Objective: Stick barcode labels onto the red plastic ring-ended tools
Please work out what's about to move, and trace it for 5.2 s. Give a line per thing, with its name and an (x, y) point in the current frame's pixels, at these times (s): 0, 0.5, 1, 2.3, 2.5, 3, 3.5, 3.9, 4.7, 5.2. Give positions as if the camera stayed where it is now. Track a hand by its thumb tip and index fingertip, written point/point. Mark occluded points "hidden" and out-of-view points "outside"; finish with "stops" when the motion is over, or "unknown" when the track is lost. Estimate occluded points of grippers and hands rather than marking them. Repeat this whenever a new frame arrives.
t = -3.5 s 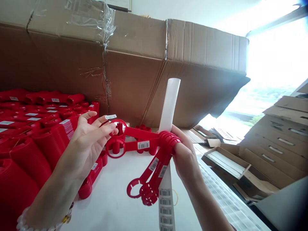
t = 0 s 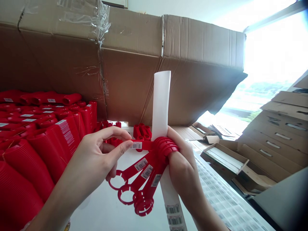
bunch of red ring-ended tools: (150, 169) (151, 170) (149, 173) (161, 162) (159, 164) (153, 155) (148, 155) (146, 155) (131, 151) (91, 164)
white barcode label strip: (163, 157) (164, 155) (164, 155) (169, 149) (168, 150) (164, 152) (164, 147) (163, 150) (161, 172) (174, 170)
barcode label: (137, 145) (139, 140) (139, 145) (158, 156) (158, 156) hidden hidden hidden hidden hidden
left hand: (134, 140)/(131, 142) (135, 132)/(113, 117) (141, 133)/(123, 133) unknown
right hand: (160, 144)/(154, 145) (165, 146)/(165, 148) (162, 147)/(159, 149) (171, 136)/(171, 139) (171, 136)/(171, 138) (166, 137)/(164, 136) (164, 143)/(162, 146) (163, 143)/(162, 146) (142, 141)/(149, 146) (145, 135)/(153, 143)

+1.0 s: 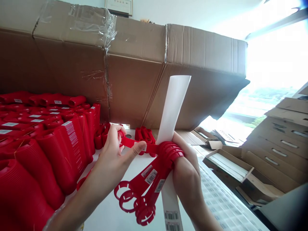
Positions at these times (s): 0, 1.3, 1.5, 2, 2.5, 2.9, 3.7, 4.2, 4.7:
bunch of red ring-ended tools: (152, 176) (163, 166) (162, 167) (155, 159) (151, 158) (149, 159) (134, 154) (93, 165) (94, 165)
white barcode label strip: (167, 159) (172, 153) (170, 154) (167, 156) (166, 151) (166, 154) (163, 176) (177, 175) (182, 173)
barcode label: (142, 148) (161, 160) (161, 160) hidden hidden hidden hidden hidden hidden
right hand: (165, 151)/(162, 153) (173, 141)/(174, 143) (174, 140)/(174, 142) (169, 141)/(167, 141) (166, 147)/(165, 150) (165, 147)/(165, 150) (145, 144)/(151, 149) (147, 139)/(155, 147) (155, 137)/(161, 145)

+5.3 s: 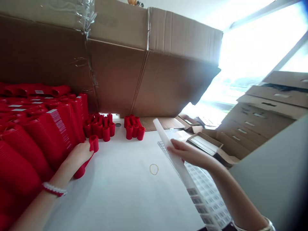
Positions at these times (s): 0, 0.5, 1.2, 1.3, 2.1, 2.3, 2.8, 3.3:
bunch of red ring-ended tools: (88, 153) (98, 162) (105, 170) (105, 170) (106, 170) (106, 170) (107, 170) (105, 167)
stack of red ring-ended tools: (88, 160) (98, 167) (106, 177) stops
white barcode label strip: (180, 168) (187, 167) stops
yellow rubber band: (154, 169) (154, 169) (146, 161) (143, 161) (121, 163) (122, 163) (122, 166) hidden
left hand: (95, 150)/(91, 150) (102, 163)/(101, 160) (111, 173)/(110, 168) (111, 172)/(110, 168) (111, 167)/(105, 176) (111, 167)/(105, 176) (109, 167)/(104, 175) (122, 165)/(122, 166)
right hand: (166, 148)/(178, 154) (162, 161)/(160, 159) (148, 157)/(153, 162) (144, 154)/(149, 158) (122, 172)/(117, 153) (120, 178)/(116, 156) (122, 179)/(119, 166) (124, 184)/(121, 166)

